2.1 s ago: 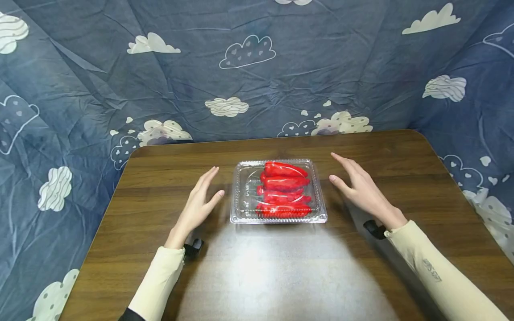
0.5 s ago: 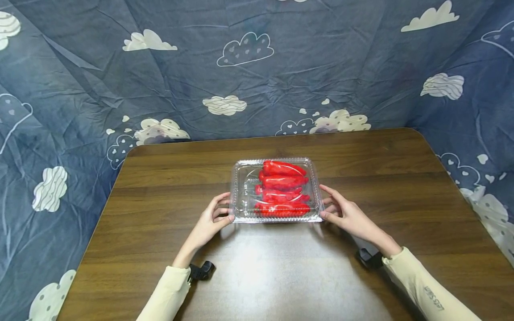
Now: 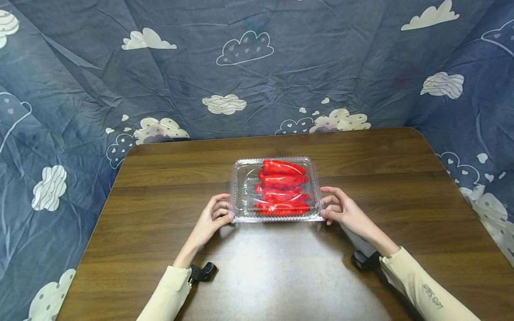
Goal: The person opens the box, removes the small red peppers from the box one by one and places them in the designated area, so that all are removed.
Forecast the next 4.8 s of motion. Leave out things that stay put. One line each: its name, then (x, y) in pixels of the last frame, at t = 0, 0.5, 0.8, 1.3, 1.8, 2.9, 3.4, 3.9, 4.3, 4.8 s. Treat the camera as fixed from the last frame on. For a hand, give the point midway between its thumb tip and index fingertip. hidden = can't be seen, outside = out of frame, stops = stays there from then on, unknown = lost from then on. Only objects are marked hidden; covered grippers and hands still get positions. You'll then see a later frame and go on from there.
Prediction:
left hand: (239, 205) (240, 207) (241, 208) (242, 208) (243, 215) (244, 216) (244, 214) (243, 214) (242, 214) (241, 211)

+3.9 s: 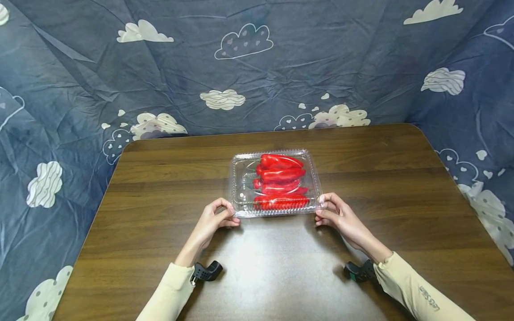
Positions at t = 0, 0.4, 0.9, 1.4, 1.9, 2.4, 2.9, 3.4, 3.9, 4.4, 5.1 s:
clear plastic clamshell box: (275, 184) (275, 184) (275, 184) (274, 185) (273, 185) (273, 184) (274, 184) (272, 184) (270, 188) (268, 190) (265, 191)
left hand: (242, 212) (241, 211) (239, 208) (233, 194) (237, 189) (242, 184) (243, 184) (241, 187) (239, 191) (237, 195) (235, 197)
right hand: (323, 207) (324, 206) (328, 193) (323, 180) (325, 166) (325, 151) (322, 143) (318, 137) (317, 134) (310, 138) (304, 143)

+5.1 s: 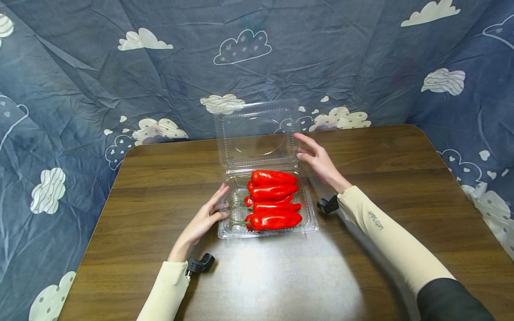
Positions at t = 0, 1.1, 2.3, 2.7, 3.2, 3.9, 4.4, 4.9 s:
clear plastic clamshell box: (265, 194) (262, 195) (260, 194) (259, 194) (255, 194) stops
red pepper: (273, 178) (273, 178) (273, 178) (273, 178) (273, 178) (273, 178) (264, 184) (265, 186)
left hand: (236, 200) (233, 201) (230, 200) (229, 199) (225, 199) stops
right hand: (304, 146) (302, 153) (310, 152) (300, 157) (284, 164) (271, 172) (268, 179) (267, 183)

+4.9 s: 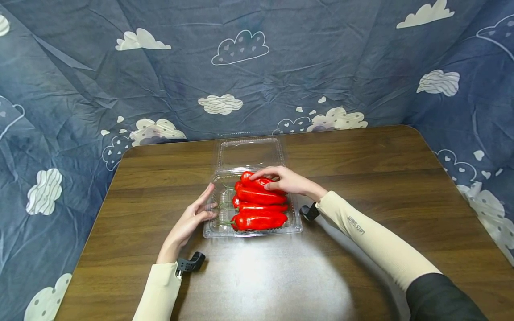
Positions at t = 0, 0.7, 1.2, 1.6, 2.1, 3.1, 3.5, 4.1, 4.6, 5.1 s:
red pepper: (263, 184) (270, 176) (283, 171) (293, 171) (300, 172) (307, 181) stops
right hand: (265, 183) (274, 171) (287, 163) (296, 162) (305, 164) (310, 171) (309, 173) (308, 175) (309, 172) (314, 165)

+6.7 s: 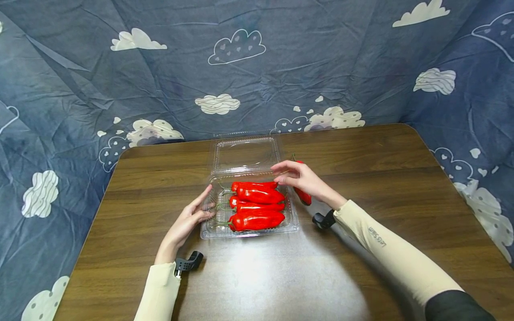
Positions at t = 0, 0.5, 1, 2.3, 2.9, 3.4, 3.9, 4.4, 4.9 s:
red pepper: (260, 194) (260, 194) (260, 194) (261, 192) (265, 187) (274, 183) (284, 179) (293, 178) (304, 176)
right hand: (282, 175) (272, 182) (267, 189) (265, 189) (271, 183) (277, 177) (288, 174) (297, 171) (309, 168)

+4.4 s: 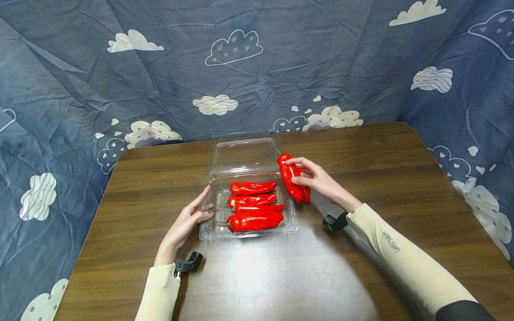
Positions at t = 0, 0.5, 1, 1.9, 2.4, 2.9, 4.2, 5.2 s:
red pepper: (292, 177) (302, 176) (311, 174) (317, 177) stops
right hand: (295, 171) (307, 168) (315, 167) (321, 170) (320, 172) (319, 171) (313, 166) (285, 183)

